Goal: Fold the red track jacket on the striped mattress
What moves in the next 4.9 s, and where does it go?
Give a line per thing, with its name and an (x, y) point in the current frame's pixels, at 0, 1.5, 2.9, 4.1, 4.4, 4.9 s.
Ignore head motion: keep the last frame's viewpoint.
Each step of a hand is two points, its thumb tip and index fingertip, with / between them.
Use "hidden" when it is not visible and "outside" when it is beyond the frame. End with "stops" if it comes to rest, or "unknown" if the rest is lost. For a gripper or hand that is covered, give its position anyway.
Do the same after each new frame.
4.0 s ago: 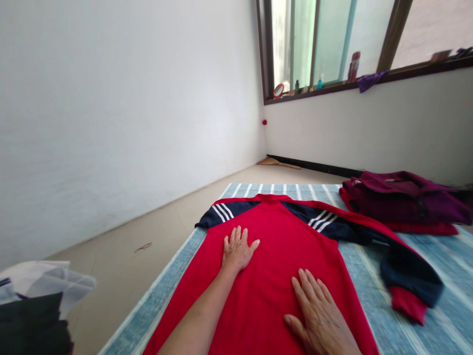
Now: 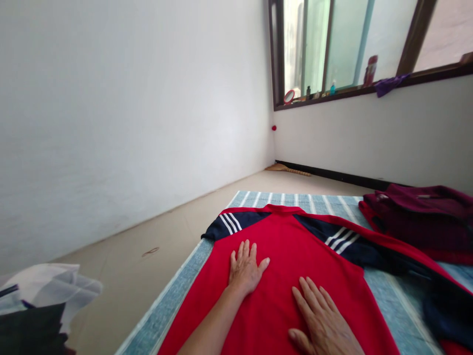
left hand: (267, 257)/(255, 244) (250, 263)/(236, 249) unknown

